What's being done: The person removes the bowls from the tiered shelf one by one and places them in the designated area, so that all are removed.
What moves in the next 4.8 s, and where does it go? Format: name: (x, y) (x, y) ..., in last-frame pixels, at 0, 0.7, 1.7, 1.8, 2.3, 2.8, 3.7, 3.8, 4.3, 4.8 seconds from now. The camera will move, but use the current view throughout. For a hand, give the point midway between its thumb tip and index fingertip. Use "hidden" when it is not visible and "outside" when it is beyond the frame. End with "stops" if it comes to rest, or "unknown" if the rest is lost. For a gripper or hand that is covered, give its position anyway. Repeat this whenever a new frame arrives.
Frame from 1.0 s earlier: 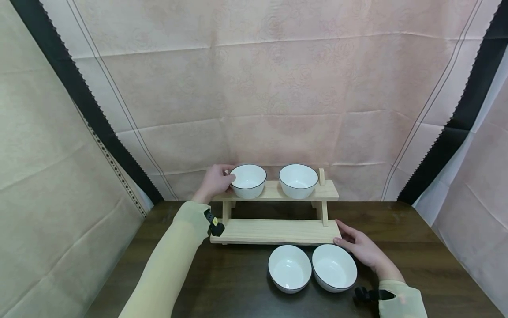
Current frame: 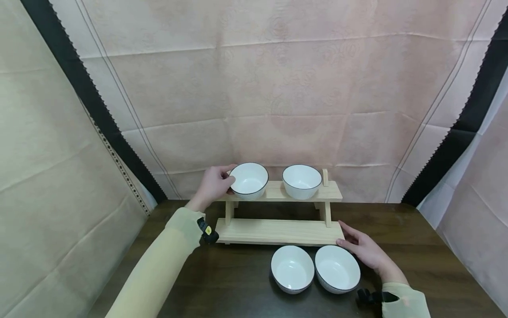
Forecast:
white bowl with dark rim: (249, 180) (249, 196) (247, 244) (246, 248) (243, 261) (247, 265) stops
left hand: (234, 172) (234, 185) (234, 228) (233, 232) (233, 244) (235, 248) (237, 250) stops

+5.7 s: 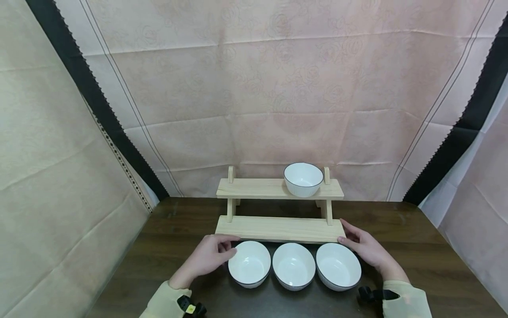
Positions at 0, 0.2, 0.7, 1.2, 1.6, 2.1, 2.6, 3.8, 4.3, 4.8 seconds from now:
left hand: (237, 245) (236, 240) (240, 227) (262, 221) (273, 205) (280, 180) (286, 169) (291, 174) stops

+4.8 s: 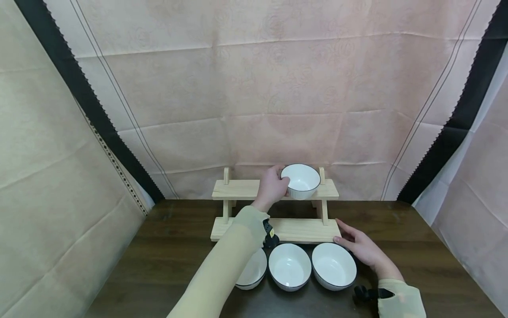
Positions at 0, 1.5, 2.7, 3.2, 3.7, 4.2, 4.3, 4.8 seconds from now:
white bowl with dark rim: (300, 181) (283, 190) (260, 218) (240, 223) (221, 229) (206, 241) (202, 243) (197, 246)
left hand: (286, 172) (266, 182) (244, 210) (225, 215) (206, 222) (190, 233) (188, 234) (183, 236)

